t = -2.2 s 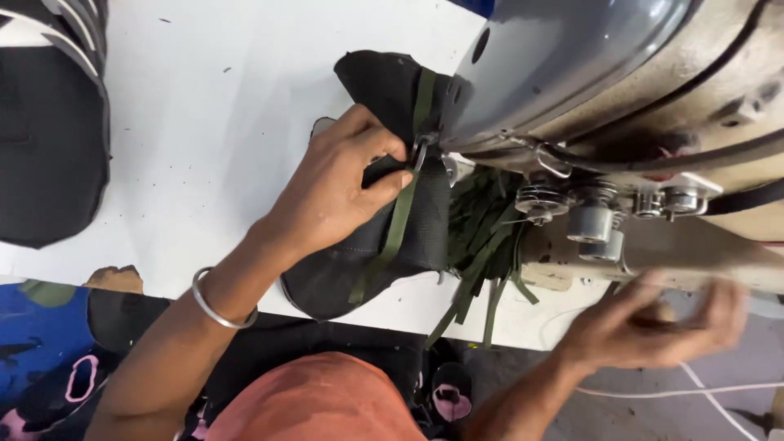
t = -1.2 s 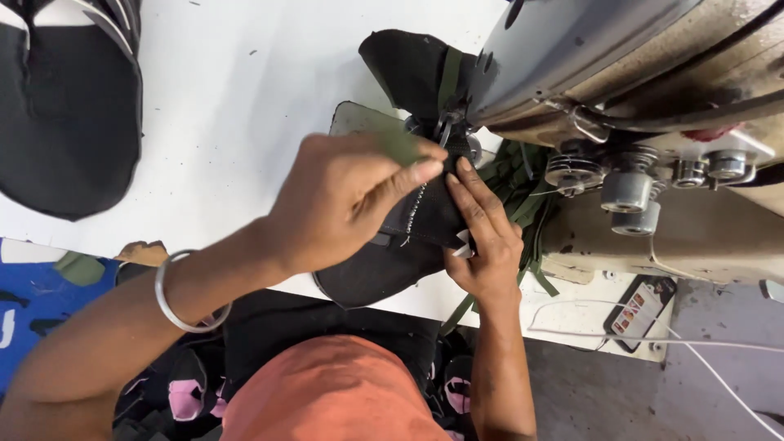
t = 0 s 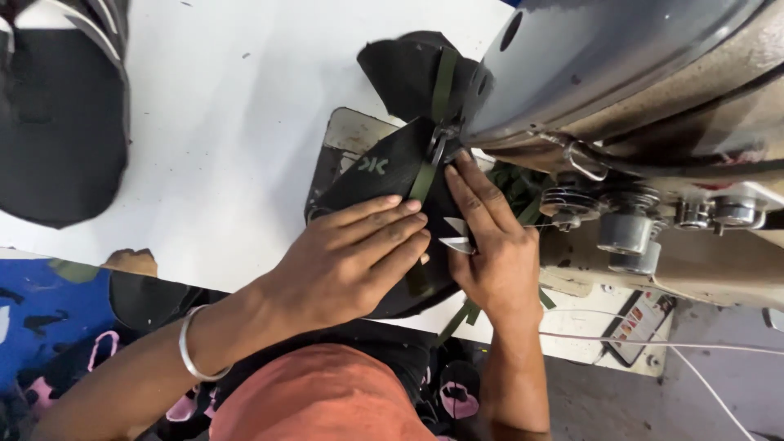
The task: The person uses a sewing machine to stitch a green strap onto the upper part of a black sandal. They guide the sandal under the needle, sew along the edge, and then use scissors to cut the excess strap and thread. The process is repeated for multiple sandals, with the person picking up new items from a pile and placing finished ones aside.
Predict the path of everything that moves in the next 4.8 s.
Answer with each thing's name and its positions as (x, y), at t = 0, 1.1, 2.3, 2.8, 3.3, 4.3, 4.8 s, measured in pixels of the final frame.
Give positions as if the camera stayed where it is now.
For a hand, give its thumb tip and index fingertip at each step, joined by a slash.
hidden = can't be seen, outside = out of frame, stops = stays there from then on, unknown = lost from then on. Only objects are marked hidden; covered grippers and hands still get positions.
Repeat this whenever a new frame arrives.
black sandal upper with green trim: (416, 76) (416, 76) (293, 110) (215, 25) outside hidden hidden
black sandal upper with green logo: (386, 196) (375, 191) (448, 224) (448, 224) (448, 224) (400, 65) (391, 55)
green strap: (423, 184) (405, 196) (474, 167) (474, 167) (474, 167) (451, 74) (441, 74)
red-handled thread snips: (458, 236) (452, 249) (603, 329) (378, 185) (471, 299) (674, 338) hidden
left hand: (417, 255)/(420, 232) (384, 297)/(378, 269) (306, 124)/(264, 77) (308, 112)/(293, 64) (388, 38)/outside (419, 172)/(422, 116) (165, 160)/(57, 106)
right hand: (462, 244)/(453, 168) (403, 219)/(434, 205) (572, 310)/(577, 289) (405, 163)/(357, 195) (425, 259)/(490, 241) (696, 316)/(774, 333) (577, 259)/(583, 244)

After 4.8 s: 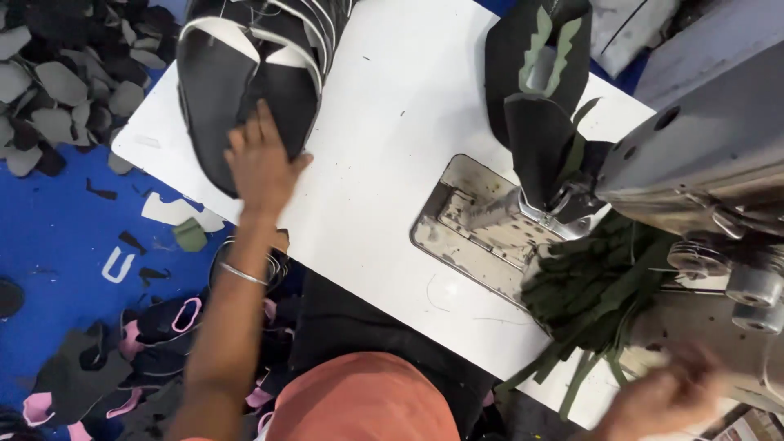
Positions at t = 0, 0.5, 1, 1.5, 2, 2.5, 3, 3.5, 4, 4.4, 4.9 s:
black sandal upper with white lining: (245, 108) (355, 243) (366, 277) (426, 287) (437, 321) (452, 346) (452, 353) (463, 330) (487, 269) (488, 269) (486, 261)
green strap: hidden hidden hidden hidden (469, 326) (465, 352) (463, 357) (472, 328) (523, 258) (529, 251) (537, 236)
red-handled thread snips: hidden hidden hidden (662, 373) (543, 365) (554, 335) (551, 338) (554, 314) (608, 245) (612, 236) (668, 309)
left hand: (312, 161)/(260, 104) (403, 252)/(378, 238) (366, 222)/(356, 194) (441, 252)/(455, 238) (478, 314)/(487, 281) (479, 330)/(485, 301) (479, 329)/(484, 314) (486, 297)/(491, 273) (548, 224)/(550, 205) (553, 212)/(554, 197) (556, 206)/(552, 191)
right hand: (658, 347)/(667, 333) (652, 270)/(658, 273) (659, 236)/(670, 241) (621, 338)/(625, 340) (483, 330)/(489, 325) (494, 327)/(507, 323) (492, 338)/(509, 329) (502, 303)/(511, 304) (551, 228)/(582, 242) (558, 216)/(590, 232) (648, 266)/(723, 257)

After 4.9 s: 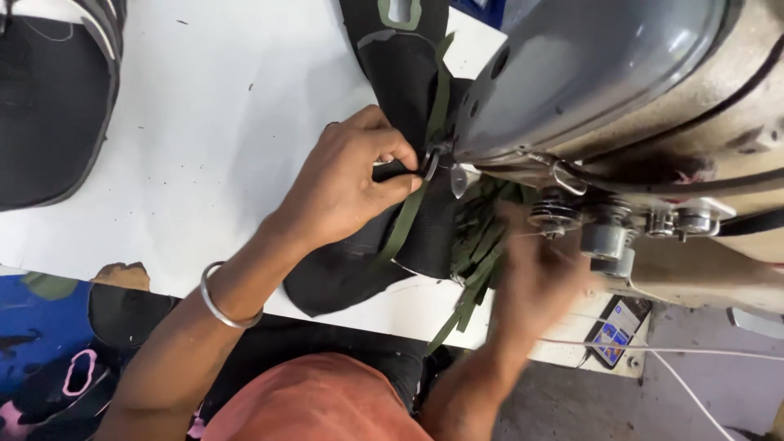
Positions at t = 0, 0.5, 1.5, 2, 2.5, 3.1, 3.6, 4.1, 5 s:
black sandal upper with white lining: (374, 251) (380, 262) (386, 263) (381, 228) (383, 214) (376, 212) (383, 217) (437, 259) (458, 230)
green strap: (405, 220) (412, 234) (429, 166) (416, 206) (415, 204) (408, 200) (413, 206) (445, 199) (481, 175)
red-handled thread snips: (539, 261) (608, 336) (449, 267) (445, 262) (449, 245) (445, 235) (466, 255) (514, 205) hidden
left hand: (416, 184)/(409, 169) (422, 193)/(413, 178) (418, 179)/(428, 175) (406, 262)/(413, 245) (409, 266)/(413, 249) (405, 257)/(411, 237) (396, 269)/(406, 254) (416, 183)/(424, 144) (363, 160)/(352, 115)
right hand: (517, 222)/(578, 197) (596, 288)/(633, 273) (452, 264)/(446, 206) (449, 262)/(444, 195) (451, 244)/(448, 180) (445, 245)/(450, 177) (420, 227)/(457, 191) (475, 206)/(503, 189) (583, 240)/(553, 225)

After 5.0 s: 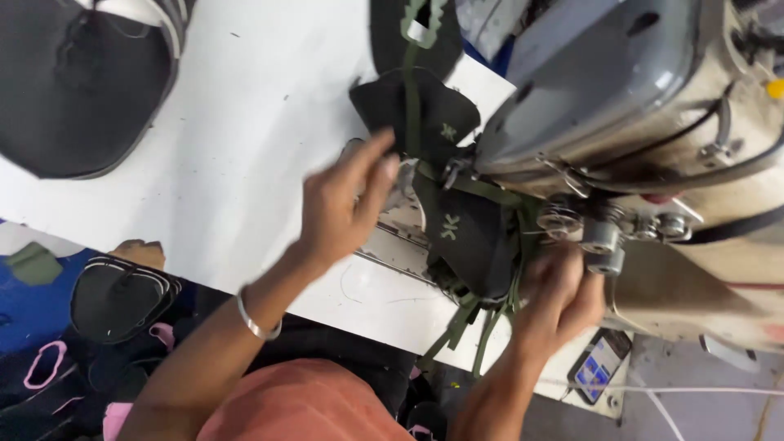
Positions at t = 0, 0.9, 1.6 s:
black sandal upper with green logo: (414, 86) (330, 76) hidden
green strap: (413, 108) (390, 174) hidden
green strap: (492, 192) (492, 192) (503, 209)
red-handled thread snips: hidden (411, 191) (472, 294)
left hand: (401, 171)/(396, 135) (370, 145)/(361, 135) (451, 172)/(471, 167)
right hand: (575, 254)/(549, 244) (433, 179)/(408, 202) (466, 283)/(487, 252)

